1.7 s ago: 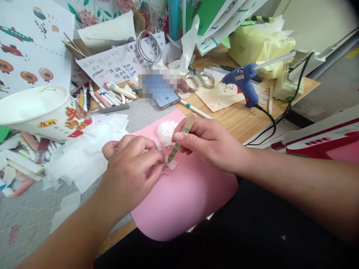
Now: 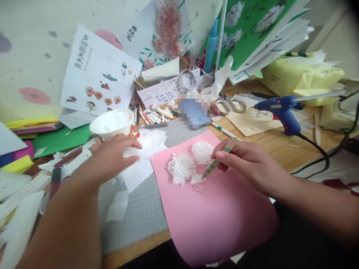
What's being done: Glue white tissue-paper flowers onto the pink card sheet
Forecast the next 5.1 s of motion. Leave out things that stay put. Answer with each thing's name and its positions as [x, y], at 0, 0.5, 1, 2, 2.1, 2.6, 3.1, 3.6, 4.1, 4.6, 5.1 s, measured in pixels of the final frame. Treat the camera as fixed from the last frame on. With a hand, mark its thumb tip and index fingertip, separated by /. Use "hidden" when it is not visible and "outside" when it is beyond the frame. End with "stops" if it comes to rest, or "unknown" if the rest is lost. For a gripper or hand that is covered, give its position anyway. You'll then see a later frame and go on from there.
wooden craft stick with green print: [220, 157] [220, 158] [221, 154] [237, 159] [232, 161] [222, 162] [234, 151] [228, 160] [239, 155] [291, 251] [241, 235]
small white tissue piece: hidden [131, 148] [208, 181] [207, 180] [207, 181] [204, 180] stops
small white tissue piece: hidden hidden hidden hidden hidden hidden hidden hidden [152, 153] [201, 203] [200, 197]
left hand: [133, 153]/[136, 150] [141, 144]/[141, 150] [205, 178]/[203, 187] [201, 173]/[199, 186] [201, 173]/[200, 186] [202, 175]/[198, 182] [177, 150]/[177, 151] [143, 150]/[147, 148] [147, 149]/[146, 152] [192, 191]/[197, 199] [192, 188]/[202, 193]
right hand: [211, 153]/[215, 166] [211, 154]/[216, 165] [212, 151]/[215, 159] [227, 154]/[232, 163] [222, 159]/[226, 168] [211, 160]/[218, 168] [226, 143]/[233, 152] [219, 156]/[224, 164] [231, 151]/[237, 161] [274, 247]/[259, 249] [236, 222]/[224, 229]

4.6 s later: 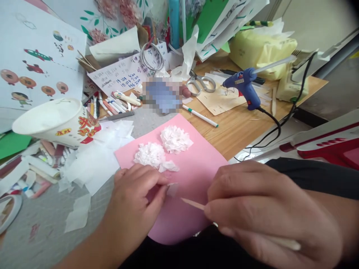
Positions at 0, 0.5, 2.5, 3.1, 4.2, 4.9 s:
wooden craft stick with green print: [236, 222] [202, 213] hidden [213, 201] [210, 198] [204, 194]
small white tissue piece: hidden hidden [111, 170] [167, 178] [173, 174] [171, 177]
left hand: [160, 181]/[166, 188] [160, 178]/[171, 180] [98, 166]/[94, 175] [156, 179]/[153, 187] [168, 179]/[157, 197] [158, 176]/[160, 181]
right hand: [222, 222]/[209, 227] [196, 204]/[189, 211] unknown

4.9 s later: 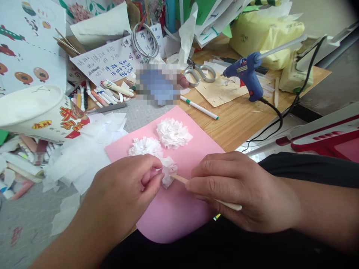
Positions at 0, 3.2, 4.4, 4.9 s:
wooden craft stick with green print: [205, 191] hidden [219, 194] [245, 191]
small white tissue piece: [168, 173] [175, 178] hidden hidden
small white tissue piece: hidden hidden [183, 183] [176, 174]
left hand: [154, 172]/[156, 178] [98, 142]/[104, 141] [164, 171]/[167, 181] [158, 166]/[160, 175]

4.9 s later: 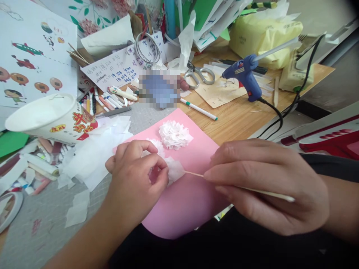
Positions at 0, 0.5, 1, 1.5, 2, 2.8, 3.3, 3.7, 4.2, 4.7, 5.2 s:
wooden craft stick with green print: [237, 185] [204, 185] [203, 179] [207, 175] [213, 178] [220, 171] [210, 176] [221, 157] [201, 152] [197, 146] [195, 147]
small white tissue piece: [175, 171] [172, 174] [168, 175] [168, 175] [168, 176] [171, 176] [169, 177] [166, 180] stops
left hand: [160, 165]/[162, 173] [161, 168]/[165, 175] [150, 166]/[159, 170] [153, 166]/[162, 170] [153, 168]/[164, 170] [156, 169]/[173, 176] [143, 165]/[162, 172] [100, 143]/[112, 141] [126, 138]/[124, 132] [120, 128]/[117, 130] [106, 136]/[107, 136]
right hand: [220, 184]/[211, 195] [202, 183]/[192, 190] [202, 178]/[190, 188] [207, 174]/[195, 182] [205, 175]/[189, 183] [216, 170]/[201, 179] [210, 174]/[199, 190] [216, 161]/[198, 166] [199, 156]/[179, 160] [194, 150]/[180, 156] [191, 148]/[183, 155]

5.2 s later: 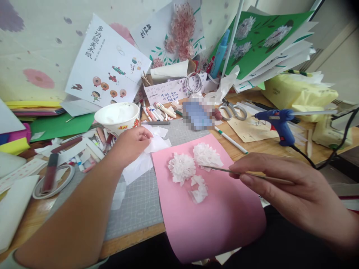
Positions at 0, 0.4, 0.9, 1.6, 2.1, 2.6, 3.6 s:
wooden craft stick with green print: [245, 174] [247, 175] [244, 176] [243, 178] [241, 177] [238, 184] [214, 230]
small white tissue piece: hidden hidden hidden [142, 153] [159, 157] [181, 196] [190, 188]
left hand: [152, 140]/[151, 140] [150, 144]/[151, 141] [144, 139]/[147, 138] [140, 157]/[138, 154] [156, 158]/[146, 158] [171, 192]/[177, 187] [192, 177]/[188, 187]
right hand: [240, 174]/[232, 178] [240, 175]/[234, 179] [239, 176]/[233, 180] [238, 180]/[230, 182] [236, 180]/[228, 180] [235, 185]/[227, 189] [214, 224]/[209, 235]

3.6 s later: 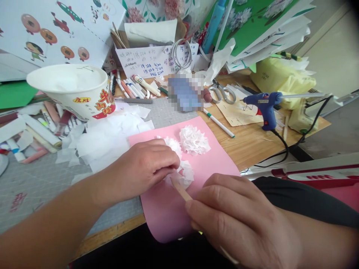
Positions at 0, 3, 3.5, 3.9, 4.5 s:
wooden craft stick with green print: [201, 220] [243, 165] [220, 158] [188, 147] [173, 153]
small white tissue piece: hidden [140, 138] [178, 175] [180, 175] [180, 178]
left hand: [177, 163]/[172, 174] [132, 138]/[130, 147] [172, 167]/[168, 178] [176, 172]/[177, 181] [170, 173]/[173, 180]
right hand: [201, 214]/[195, 225] [243, 157]/[225, 161] [207, 158]/[210, 171] [167, 144]/[191, 159] [162, 152]/[179, 159]

